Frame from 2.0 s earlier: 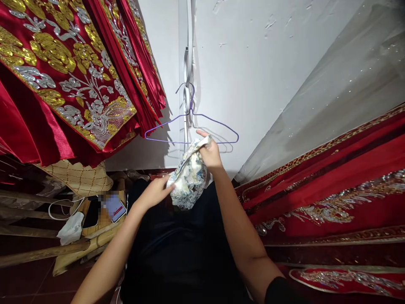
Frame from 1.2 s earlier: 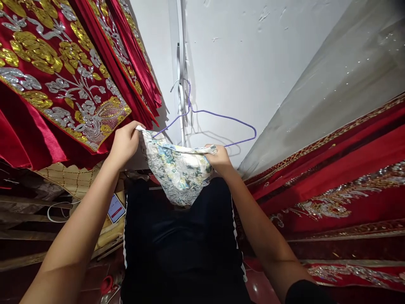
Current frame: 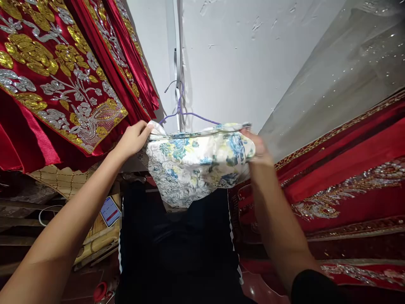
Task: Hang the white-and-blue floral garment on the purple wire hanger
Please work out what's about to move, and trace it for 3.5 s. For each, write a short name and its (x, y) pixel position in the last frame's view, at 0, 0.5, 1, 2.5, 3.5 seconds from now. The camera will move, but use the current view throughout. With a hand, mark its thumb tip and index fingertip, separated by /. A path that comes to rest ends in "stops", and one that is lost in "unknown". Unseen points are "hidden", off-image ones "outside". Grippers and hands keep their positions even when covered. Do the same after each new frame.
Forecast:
white-and-blue floral garment: (195, 162) (182, 162) (186, 151) (187, 162) (177, 157)
purple wire hanger: (190, 121) (181, 119) (193, 100) (183, 121) (175, 130)
left hand: (153, 129)/(152, 133) (136, 138)/(137, 138) (143, 145)/(138, 137) (173, 165)/(177, 156) (187, 180)/(179, 179)

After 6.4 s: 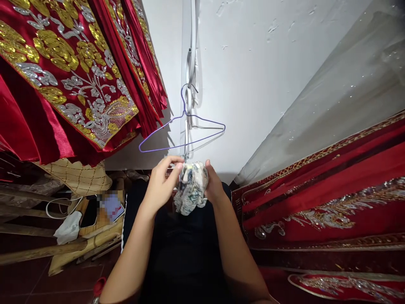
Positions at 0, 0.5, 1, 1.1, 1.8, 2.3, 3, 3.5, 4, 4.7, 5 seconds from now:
white-and-blue floral garment: (191, 186) (192, 181) (180, 172) (184, 174) (193, 167) (195, 163) (195, 156) (190, 225) (184, 168) (182, 167) (176, 165)
purple wire hanger: (184, 130) (184, 130) (194, 132) (196, 133) (190, 125) (190, 123) (180, 111) (177, 184) (204, 136) (189, 129) (189, 129)
left hand: (185, 167)/(189, 165) (172, 187)/(166, 190) (144, 160)/(141, 164) (148, 157)/(145, 162) (152, 132)/(156, 131) (150, 125)/(149, 126) (151, 121)/(152, 128) (189, 159)/(194, 159) (151, 146)/(158, 144) (160, 180)/(162, 179) (163, 183)/(166, 181)
right hand: (201, 162)/(187, 173) (211, 156)/(210, 156) (207, 151)/(202, 151) (212, 151)/(209, 153) (234, 145)/(233, 144) (234, 134)/(231, 138) (277, 125)/(236, 122) (184, 175)/(185, 144) (214, 158)/(230, 132) (216, 164)/(217, 159) (187, 173)/(183, 181)

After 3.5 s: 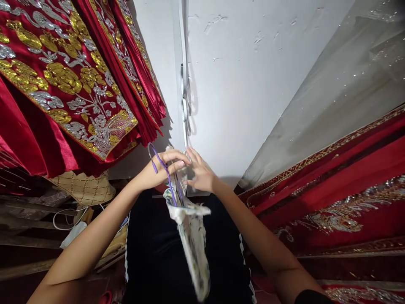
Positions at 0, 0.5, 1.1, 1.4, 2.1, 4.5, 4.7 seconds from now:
white-and-blue floral garment: (190, 232) (184, 174) (182, 174) (176, 171) (175, 173) (194, 187) (190, 206)
purple wire hanger: (175, 191) (202, 142) (187, 136) stops
left hand: (185, 166)/(190, 166) (150, 154)/(158, 152) (162, 187)/(164, 186) (165, 190)/(167, 188) (157, 194)/(155, 191) (191, 170)/(192, 172) (185, 178)/(189, 180)
right hand: (184, 181)/(184, 151) (213, 163)/(227, 137) (215, 169)/(216, 164) (188, 179)/(184, 187) (183, 187)/(184, 192) (193, 170)/(186, 177) unknown

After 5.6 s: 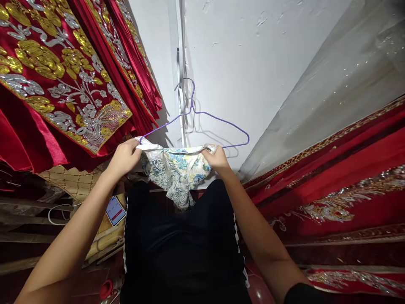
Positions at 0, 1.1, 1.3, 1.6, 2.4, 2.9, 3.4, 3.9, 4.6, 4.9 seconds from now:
white-and-blue floral garment: (179, 171) (193, 170) (198, 165) (196, 166) (183, 194) (164, 189) (182, 159) (190, 163) (180, 157) (182, 160)
purple wire hanger: (194, 130) (187, 126) (188, 124) (184, 127) (170, 150) (141, 163) (168, 119) (183, 131) (178, 130) (178, 130)
left hand: (139, 149)/(139, 155) (148, 131)/(149, 127) (153, 129)/(155, 129) (151, 138)/(155, 131) (170, 134)/(174, 131) (134, 151)/(134, 154) (155, 134)/(156, 127) (187, 179)/(184, 185) (186, 182)/(188, 178) (179, 159)/(166, 158)
right hand: (201, 150)/(203, 155) (231, 149)/(232, 147) unknown

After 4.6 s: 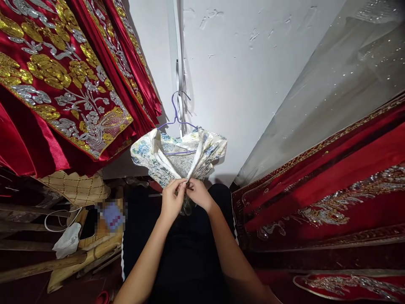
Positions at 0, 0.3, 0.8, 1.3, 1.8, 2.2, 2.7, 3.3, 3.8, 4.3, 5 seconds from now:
white-and-blue floral garment: (180, 160) (182, 163) (182, 167) (185, 166) (191, 170) (180, 176) (172, 190) (196, 193) (194, 174) (172, 178) (182, 178)
purple wire hanger: (178, 136) (178, 136) (178, 136) (178, 136) (178, 136) (178, 136) (178, 136) (178, 136) (178, 136) (178, 136) (189, 137)
left hand: (186, 185)/(188, 181) (179, 162)/(166, 162) (184, 136)/(172, 134) (183, 159)/(172, 157) (160, 141)/(156, 134) (141, 145)/(144, 146) (162, 172)/(165, 168) (189, 189)/(190, 187) (177, 181)/(166, 186) (140, 169)/(140, 170) (154, 142)/(159, 142)
right hand: (183, 188)/(182, 186) (181, 187)/(185, 188) (190, 154)/(189, 148) (191, 124)/(188, 126) (242, 164)/(236, 160) (206, 167)/(204, 163) (184, 167)/(176, 174) (197, 182)/(201, 181) (216, 142)/(211, 139) (197, 155)/(194, 157) (213, 157)/(220, 135)

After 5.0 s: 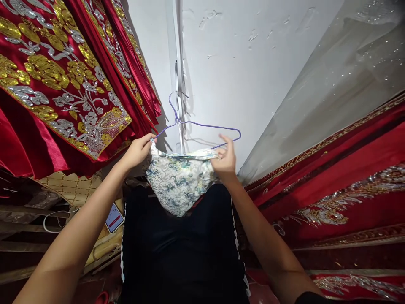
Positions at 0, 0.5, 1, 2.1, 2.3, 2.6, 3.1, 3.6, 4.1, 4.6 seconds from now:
white-and-blue floral garment: (181, 179) (188, 172) (187, 169) (134, 211) (179, 169) (177, 165) (175, 168) (174, 165) (177, 166) (180, 171)
purple wire hanger: (189, 138) (180, 134) (175, 131) (159, 163) (200, 133) (178, 131) (179, 136) stops
left hand: (153, 143)/(159, 143) (148, 135)/(150, 131) (149, 136)/(147, 144) (161, 152)/(159, 139) (129, 140)/(140, 142) (153, 165)/(152, 161) (157, 180)/(159, 178) (173, 187)/(163, 179) (180, 188)/(181, 190) (179, 147)/(180, 139)
right hand: (212, 158)/(219, 136) (224, 150)/(226, 148) (237, 138)/(219, 139) (188, 172)/(188, 141) (212, 156)/(222, 127) (199, 153)/(203, 123) (182, 173)/(180, 183) (182, 181)/(180, 186) (189, 149)/(189, 155) (186, 143)/(182, 148)

